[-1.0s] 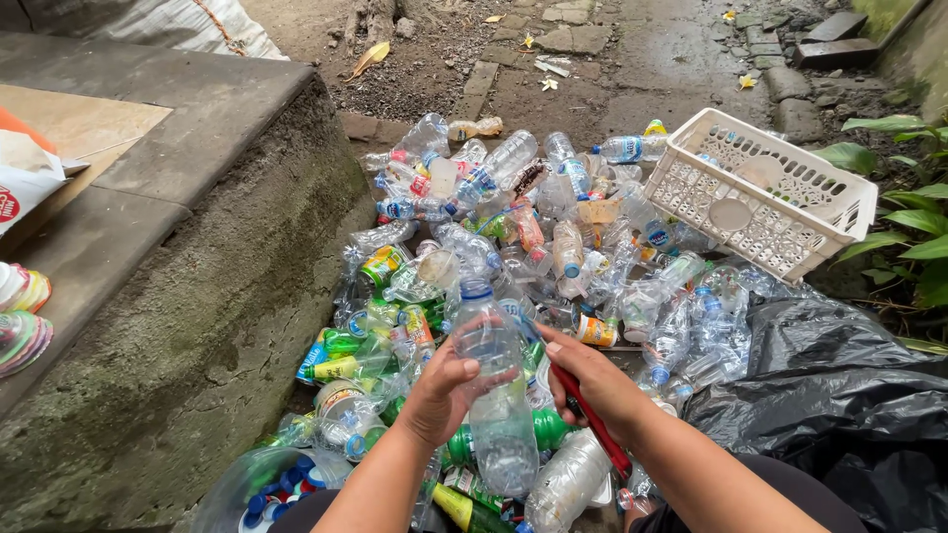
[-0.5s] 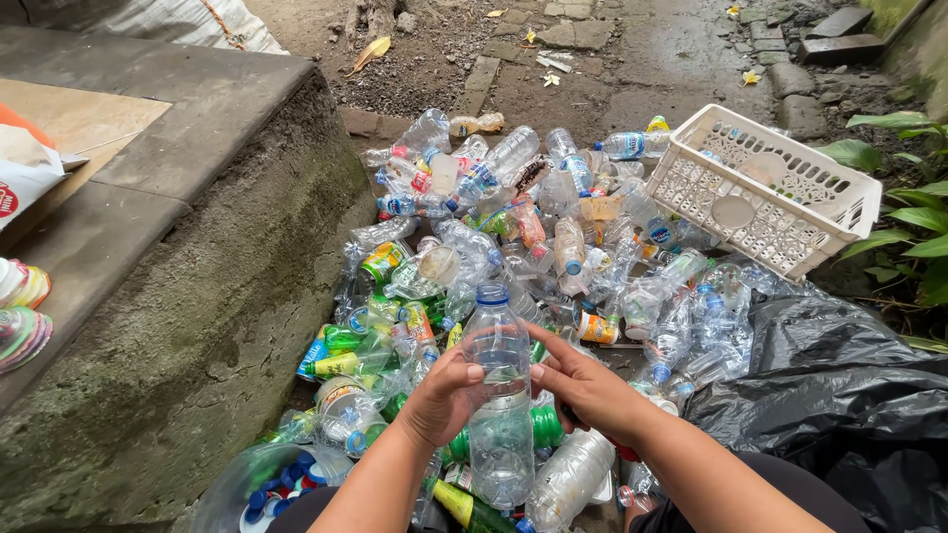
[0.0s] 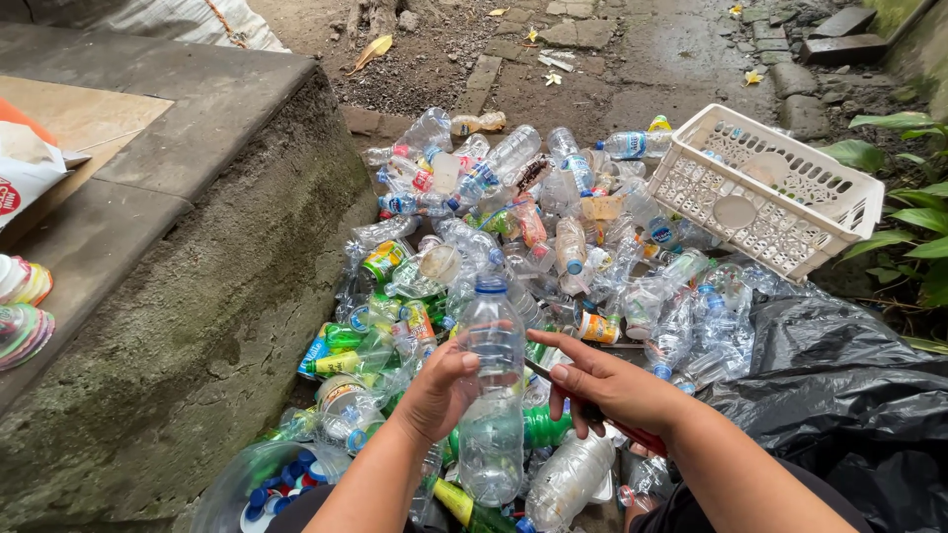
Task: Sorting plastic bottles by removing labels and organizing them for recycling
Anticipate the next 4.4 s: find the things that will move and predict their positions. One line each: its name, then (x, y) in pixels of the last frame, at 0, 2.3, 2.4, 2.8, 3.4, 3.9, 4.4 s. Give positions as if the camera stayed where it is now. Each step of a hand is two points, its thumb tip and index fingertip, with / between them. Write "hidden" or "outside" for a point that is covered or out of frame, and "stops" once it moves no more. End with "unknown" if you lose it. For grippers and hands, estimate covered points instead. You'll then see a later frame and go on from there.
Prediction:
clear plastic bottle with blue neck ring: (490, 392) (469, 315) (403, 333) outside hidden hidden hidden
red utility knife: (610, 417) (561, 334) (513, 340) (254, 476) (477, 353) (621, 390) (941, 501)
blue bottle label: hidden hidden hidden hidden hidden (547, 372) (837, 465)
left hand: (473, 360)/(507, 324) (526, 433)/(527, 426) (513, 433)/(511, 426) (453, 427)/(456, 419) (512, 384)/(518, 375) (562, 376)/(552, 361) (540, 366)/(532, 352)
right hand: (553, 367)/(527, 337) (529, 309)/(548, 288) (468, 324)/(486, 294) outside/(205, 512) (431, 374)/(423, 347) (570, 405)/(571, 379) (861, 476)/(864, 460)

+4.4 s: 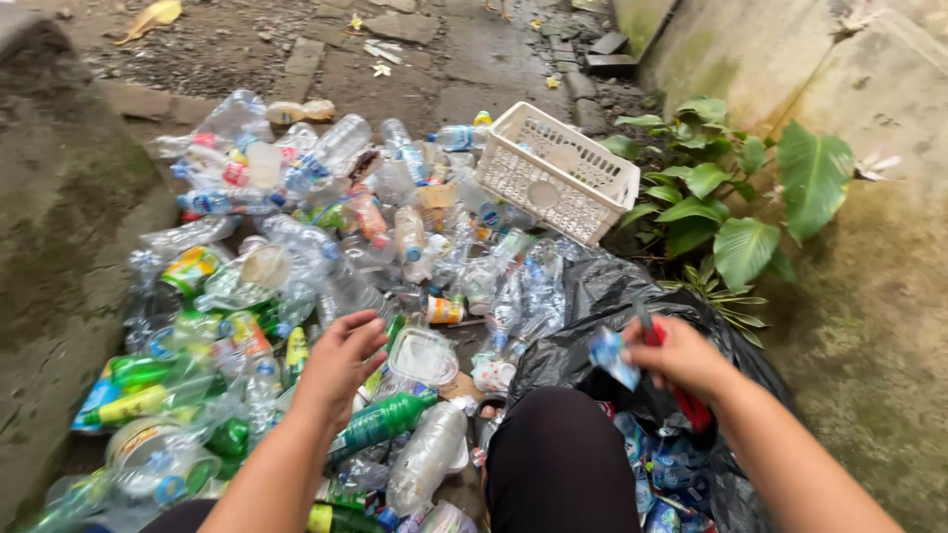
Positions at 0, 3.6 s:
red utility knife: (667, 363) (509, 375)
right hand: (625, 360)/(626, 349) (498, 386)/(489, 370)

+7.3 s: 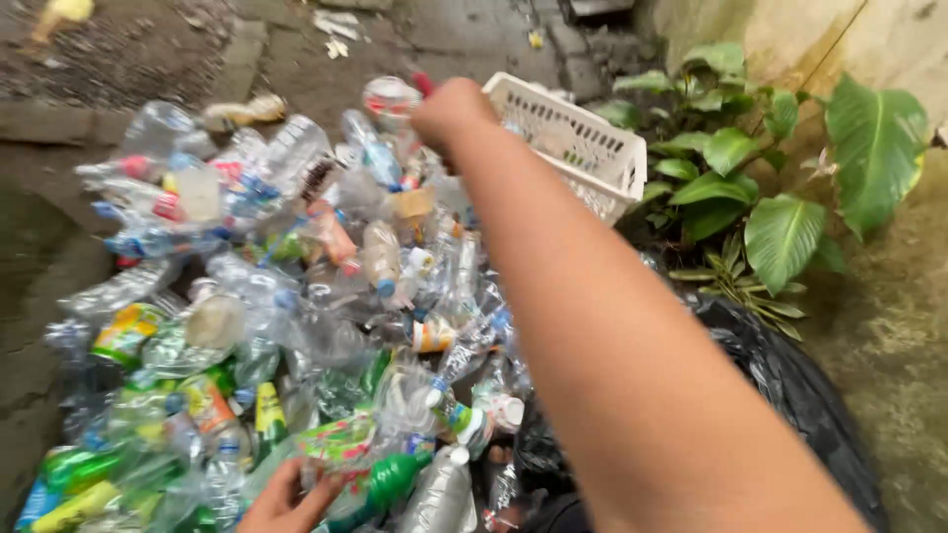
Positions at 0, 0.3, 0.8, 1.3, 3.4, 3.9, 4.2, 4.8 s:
red utility knife: (425, 86) (466, 306) (403, 437) (364, 458) hidden hidden hidden (362, 519)
clear plastic cup with red seal: (391, 104) (403, 285) (357, 438) (317, 456) (311, 437) (320, 445) (312, 447) (302, 457)
left hand: (332, 485)/(327, 475) (327, 482)/(323, 466) (273, 525)/(250, 491) outside/(249, 469) (282, 495)/(259, 454) (301, 513)/(268, 461) (289, 504)/(256, 462) (301, 527)/(235, 485)
right hand: (428, 119)/(432, 135) (438, 338)/(416, 305) (357, 456)/(369, 453) (327, 468)/(331, 462) unknown

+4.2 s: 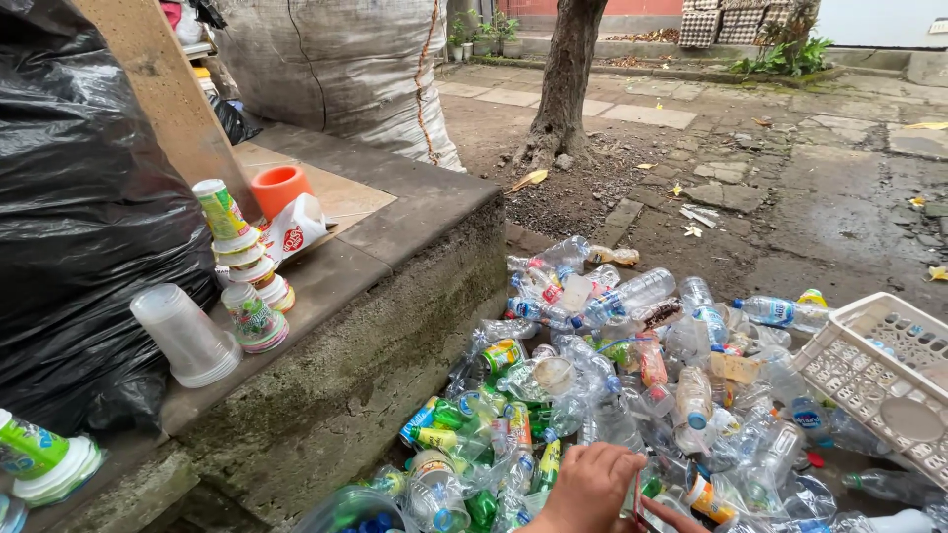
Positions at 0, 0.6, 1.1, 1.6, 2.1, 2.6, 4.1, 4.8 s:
red utility knife: hidden outside outside outside outside outside outside (673, 530)
left hand: (638, 507)/(640, 457) (653, 524)/(645, 454) (641, 521)/(633, 455) (635, 509)/(629, 456) (633, 496)/(626, 452) (640, 518)/(627, 460) outside/(635, 450) (653, 529)/(631, 458)

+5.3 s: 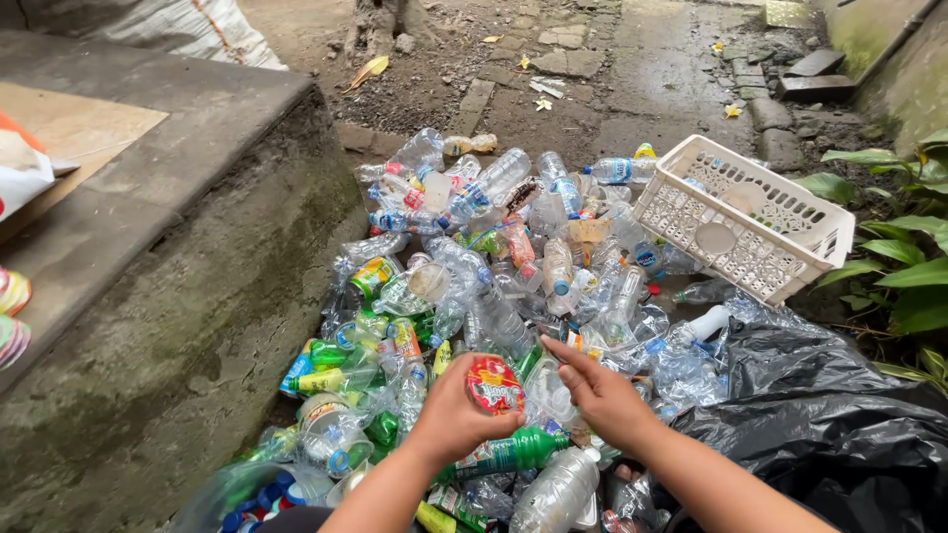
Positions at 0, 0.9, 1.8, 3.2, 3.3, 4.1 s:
red utility knife: (541, 403) (556, 408) (563, 435) (579, 432) stops
left hand: (517, 419)/(497, 370) (510, 431)/(505, 394) (520, 406)/(476, 343) (493, 412)/(488, 353) (493, 411)/(489, 355) (505, 420)/(493, 359)
right hand: (564, 375)/(545, 344) (550, 420)/(520, 384) (546, 402)/(521, 384) (559, 391)/(536, 368) (557, 391)/(534, 368) (550, 405)/(526, 378)

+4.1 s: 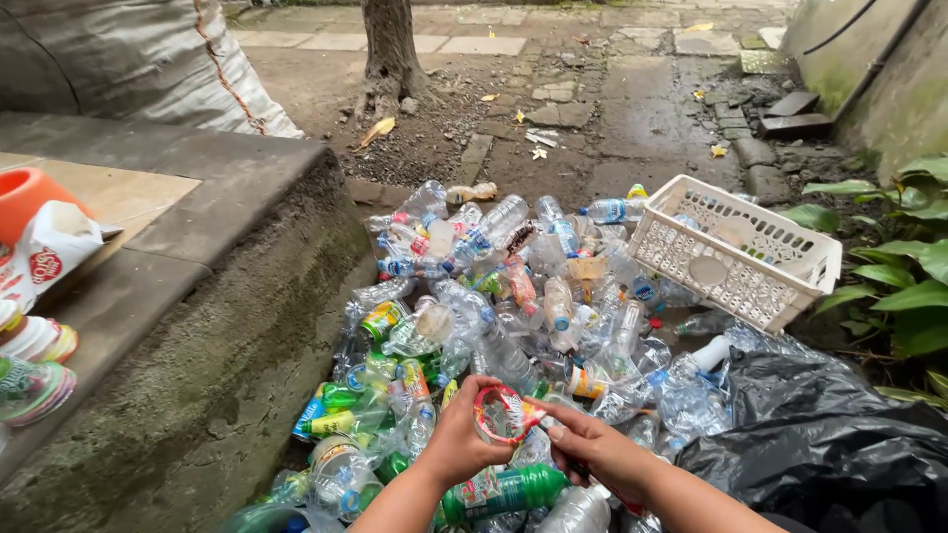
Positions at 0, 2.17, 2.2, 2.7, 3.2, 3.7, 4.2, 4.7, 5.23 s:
red utility knife: (578, 462) hidden hidden (601, 376) (579, 394) (577, 391) (575, 393) (585, 393) (588, 385)
clear plastic cup with red seal: (501, 415) (508, 405) (507, 404) (513, 394) (512, 384) (518, 383) (527, 377) (527, 383) (502, 375)
left hand: (510, 446)/(496, 387) (498, 390)/(509, 377) (493, 388)/(505, 376) (542, 414)/(505, 366) (528, 415)/(494, 363) (517, 408)/(504, 383) (507, 387)/(499, 371) (518, 390)/(501, 372) (493, 380)/(470, 356)

